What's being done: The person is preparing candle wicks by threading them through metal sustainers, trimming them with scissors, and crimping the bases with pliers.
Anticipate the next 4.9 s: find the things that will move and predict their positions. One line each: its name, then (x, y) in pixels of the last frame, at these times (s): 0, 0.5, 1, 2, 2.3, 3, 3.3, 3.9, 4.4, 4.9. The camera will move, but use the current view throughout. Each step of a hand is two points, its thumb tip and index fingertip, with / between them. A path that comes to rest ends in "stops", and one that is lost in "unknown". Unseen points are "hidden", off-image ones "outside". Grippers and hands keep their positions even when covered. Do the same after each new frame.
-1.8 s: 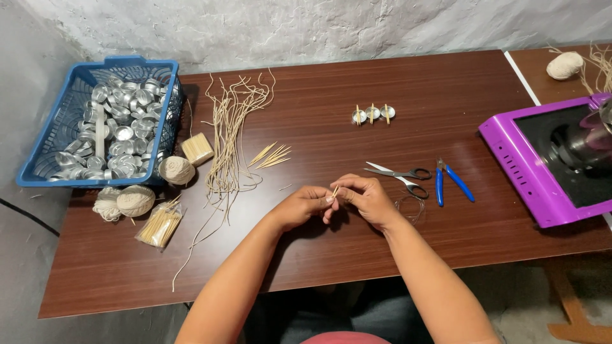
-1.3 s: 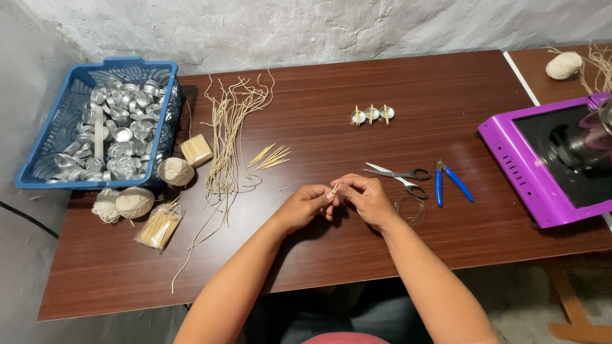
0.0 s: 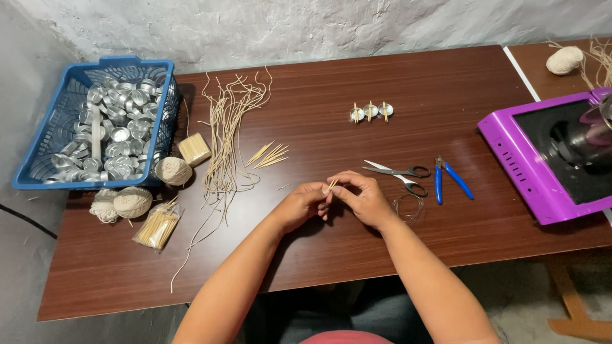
left hand: (331, 190)/(333, 199) (334, 193)/(338, 201) (334, 197)/(335, 207) (336, 191)/(345, 196) (336, 194)/(340, 196) (341, 198)/(344, 195) (340, 196)/(344, 194) (338, 192)/(343, 194) (331, 185)/(336, 188) (332, 188)/(336, 193)
right hand: (331, 188)/(328, 181) (333, 182)/(333, 181) (335, 185)/(330, 187) (340, 179)/(337, 185) (340, 177)/(338, 184) (338, 180)/(337, 186) (337, 180)/(337, 186) (341, 177)/(339, 184) (342, 178)/(334, 173) (334, 182)/(331, 180)

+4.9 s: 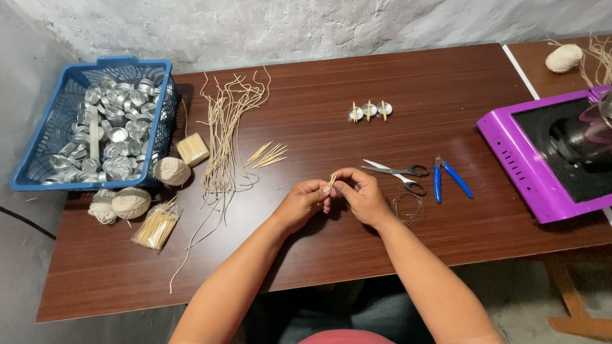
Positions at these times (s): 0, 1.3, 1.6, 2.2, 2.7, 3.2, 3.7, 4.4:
coil of thin wire: (408, 205) (408, 205) (408, 205) (408, 205) (408, 205) (408, 205) (408, 205) (398, 214)
right hand: (333, 181)/(330, 179) (334, 183)/(336, 169) (334, 182)/(336, 173) (337, 182)/(339, 178) (337, 184)/(332, 184) (338, 182)/(333, 184) (336, 180)/(332, 180) (386, 182)/(389, 181)

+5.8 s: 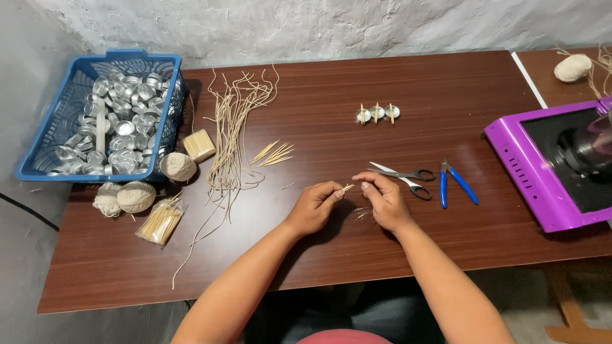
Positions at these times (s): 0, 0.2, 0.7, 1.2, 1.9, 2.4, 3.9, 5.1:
coil of thin wire: (366, 211) (366, 214) (369, 224) (369, 226) (365, 225) (360, 222) (361, 225) (355, 222)
left hand: (342, 192)/(346, 197) (342, 191)/(346, 197) (343, 194)/(348, 201) (344, 197)/(350, 205) (343, 198)/(343, 205) (345, 199)/(344, 206) (343, 200)/(338, 212) (339, 196)/(335, 208)
right hand: (364, 184)/(354, 179) (361, 183)/(354, 182) (356, 191)/(348, 185) (354, 193)/(346, 189) (341, 193)/(339, 188) (345, 195)/(344, 191) (344, 192)/(339, 191) (348, 195)/(347, 195)

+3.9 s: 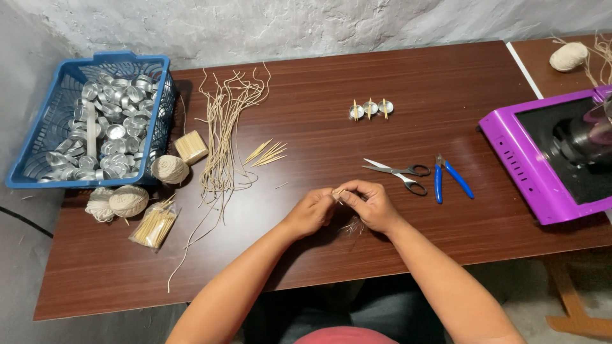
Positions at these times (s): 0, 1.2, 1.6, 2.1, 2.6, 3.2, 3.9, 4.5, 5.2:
right hand: (338, 190)/(334, 190) (343, 193)/(342, 193) (343, 196)/(342, 191) (342, 192)/(339, 193) (347, 194)/(343, 193) (353, 199)/(343, 196) (342, 205)/(342, 195) (351, 202)/(342, 189) (351, 191)/(342, 188)

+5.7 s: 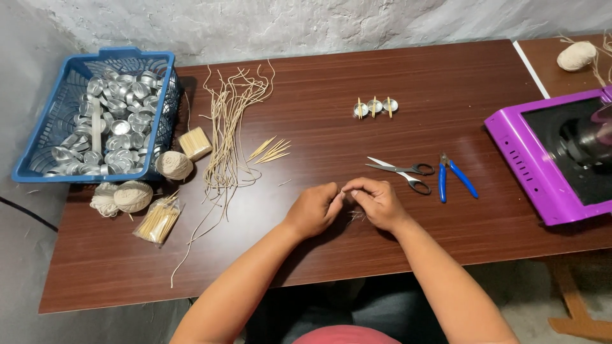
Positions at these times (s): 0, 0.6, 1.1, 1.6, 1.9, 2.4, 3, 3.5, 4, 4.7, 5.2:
small bundle of wooden toothpicks: (343, 193) (339, 197) (344, 197) (349, 202) (348, 202) (349, 201) (348, 198) (347, 202) (348, 206) (349, 204) (344, 195)
left hand: (343, 196)/(333, 204) (339, 200)/(333, 210) (342, 197)/(337, 208) (346, 204)/(340, 213) (344, 205)/(340, 212) (345, 206)/(338, 212) (343, 203)/(335, 210) (346, 205)/(335, 211) (345, 212)/(332, 216) (347, 208)/(333, 216) (343, 201)/(331, 206)

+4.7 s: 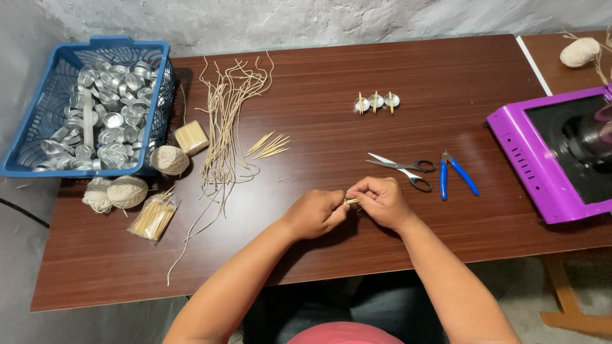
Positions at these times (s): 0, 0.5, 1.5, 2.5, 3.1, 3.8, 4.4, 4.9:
small bundle of wooden toothpicks: (350, 202) (345, 192) (347, 198) (345, 194) (345, 193) (338, 194) (352, 207) (341, 190)
left hand: (348, 205)/(334, 213) (344, 198)/(331, 203) (345, 203)/(334, 209) (343, 199)/(330, 204) (341, 197)/(329, 202) (337, 199)/(325, 198) (349, 215)/(335, 210) (337, 197)/(325, 197)

